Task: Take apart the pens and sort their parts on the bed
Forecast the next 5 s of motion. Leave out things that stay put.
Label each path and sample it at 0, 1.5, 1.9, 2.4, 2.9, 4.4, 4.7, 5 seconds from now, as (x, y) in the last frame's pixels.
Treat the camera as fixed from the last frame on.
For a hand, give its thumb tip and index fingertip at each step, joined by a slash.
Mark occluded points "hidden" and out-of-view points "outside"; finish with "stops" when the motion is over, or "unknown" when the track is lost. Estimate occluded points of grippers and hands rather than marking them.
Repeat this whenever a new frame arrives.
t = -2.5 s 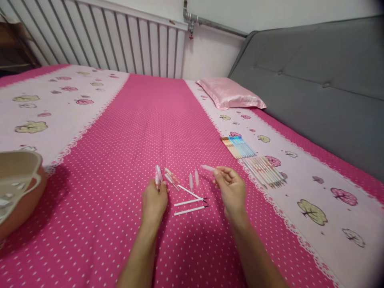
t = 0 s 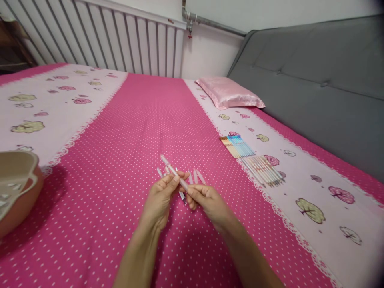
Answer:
translucent pink pen: (176, 174) (169, 173) (168, 173) (167, 174) (164, 172) (157, 178) stops
translucent pink pen grip: hidden hidden hidden hidden hidden (200, 186) (202, 185) (205, 178)
left hand: (184, 175)/(185, 177) (173, 172)/(176, 170) (171, 172)/(174, 169) (170, 173)/(172, 170) (168, 171)/(170, 167) (165, 182)/(160, 195) stops
right hand: (187, 188)/(180, 194) (186, 187)/(186, 187) (185, 188)/(190, 182) (187, 184)/(178, 187) (184, 186)/(180, 179) (210, 191)/(204, 184) (214, 192)/(208, 183) (212, 185)/(207, 176)

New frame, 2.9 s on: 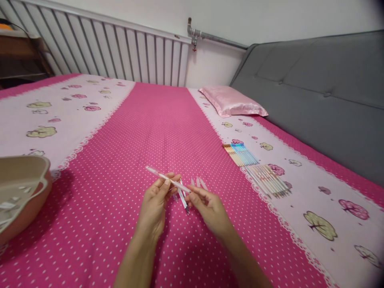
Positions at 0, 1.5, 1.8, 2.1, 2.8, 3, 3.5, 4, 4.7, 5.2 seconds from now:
translucent pink pen: (169, 179) (161, 185) (161, 184) (161, 184) (162, 181) (162, 181) (162, 181) hidden hidden hidden
translucent pink pen grip: hidden (204, 195) (207, 194) (209, 187) (204, 185) stops
bunch of pale pink pens: (263, 182) (263, 182) (263, 182) (263, 182) (263, 182) (270, 173) (268, 173) (173, 197) (169, 201) (167, 206)
left hand: (173, 179)/(174, 175) (168, 189)/(163, 202) stops
right hand: (189, 194)/(184, 187) (215, 200)/(208, 193) (219, 202)/(212, 192) (216, 194)/(211, 184) (256, 181)/(277, 180) (260, 179)/(276, 181) (262, 182)/(265, 179) (176, 193)/(168, 204) (192, 200)/(185, 203) (190, 202)/(182, 209)

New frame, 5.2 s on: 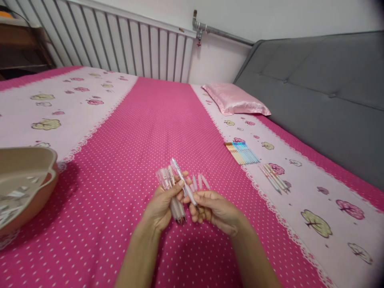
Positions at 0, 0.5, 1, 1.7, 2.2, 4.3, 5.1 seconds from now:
bunch of pale pink pens: (173, 198) (171, 196) (168, 194) (167, 194) (169, 194) (155, 191) (173, 192)
translucent pink pen: (184, 182) (181, 180) (176, 175) (175, 177) (176, 177) hidden hidden
left hand: (187, 181)/(188, 175) (184, 178)/(184, 176) (180, 178)/(179, 174) (177, 177)/(177, 173) (177, 177)/(177, 173) (164, 179)/(161, 178) (180, 186)/(178, 173)
right hand: (192, 196)/(184, 202) (187, 194)/(190, 193) (189, 191)/(190, 189) (192, 186)/(185, 196) (187, 194)/(192, 189) (216, 180)/(216, 178) (198, 187)/(194, 191)

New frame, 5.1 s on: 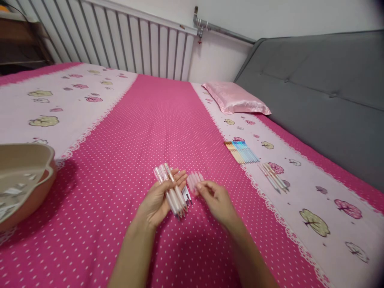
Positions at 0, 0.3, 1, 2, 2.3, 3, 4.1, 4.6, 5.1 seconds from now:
bunch of pale pink pens: (171, 190) (171, 193) (170, 196) (167, 194) (168, 194) (165, 194) (151, 192) stops
translucent pink pen: (174, 185) (179, 181) (181, 178) (176, 175) (177, 175) (173, 174) (150, 168) hidden hidden
white pen refill: hidden hidden hidden hidden hidden hidden (188, 173) (185, 176) (183, 185)
translucent pink pen grip: hidden hidden hidden hidden hidden hidden (199, 181) (197, 183) (210, 176)
left hand: (179, 185)/(177, 171) (182, 183)/(181, 170) (185, 179)/(184, 178) (180, 176)/(178, 174) (179, 175)/(178, 173) (175, 174)/(174, 172) (160, 173)/(155, 175) unknown
right hand: (197, 185)/(193, 189) (185, 195)/(183, 201) (188, 195)/(186, 197) (191, 185)/(184, 195) (187, 194)/(192, 187) (188, 189)/(190, 191) (202, 185)/(202, 184) (202, 187)/(202, 186) (215, 179)/(216, 177)

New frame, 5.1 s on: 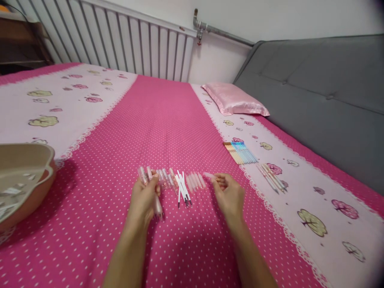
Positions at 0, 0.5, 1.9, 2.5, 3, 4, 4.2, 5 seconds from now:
bunch of pale pink pens: (152, 192) (169, 192) (170, 200) (171, 200) (169, 200) (167, 198) (168, 198) (165, 197)
translucent pink pen: hidden (172, 188) (179, 179) (179, 178) (176, 177) (173, 176) (174, 176) (163, 170)
left hand: (161, 175)/(158, 174) (169, 177)/(173, 173) (185, 176)/(185, 179) (185, 176)/(184, 175) (178, 175)/(180, 173) (176, 175)/(178, 171) (177, 176)/(179, 172) (170, 173)/(171, 169)
right hand: (215, 179)/(215, 178) (192, 193)/(188, 192) (186, 198)/(190, 191) (186, 194)/(191, 192) (185, 195)/(190, 191) (187, 191)/(185, 194) (188, 193)/(190, 190) (191, 191)/(192, 189)

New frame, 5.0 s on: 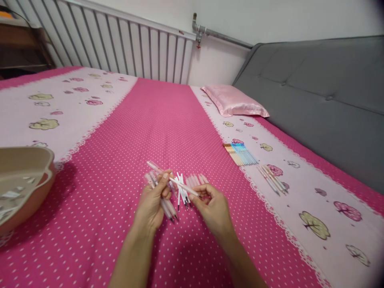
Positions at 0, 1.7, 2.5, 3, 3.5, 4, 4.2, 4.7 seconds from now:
bunch of pale pink pens: (164, 200) (157, 183) (170, 200) (171, 199) (171, 202) (170, 201) (169, 201) (167, 200)
translucent pink pen: hidden hidden (178, 182) (180, 180) (179, 179) (178, 179) (176, 178) (173, 177)
translucent pink pen grip: (191, 190) (206, 180) stops
left hand: (169, 175)/(170, 172) (169, 180)/(166, 179) (179, 185)/(183, 178) (181, 178)/(187, 178) (184, 177)/(186, 179) (181, 176)/(183, 178) (180, 175)/(183, 176) (176, 174)/(178, 175)
right hand: (191, 194)/(192, 191) (207, 186)/(205, 180) (191, 193)/(185, 205) (191, 193)/(184, 206) (184, 200)/(194, 194) (185, 198)/(192, 192) (188, 192)/(184, 198) (187, 193)/(183, 199)

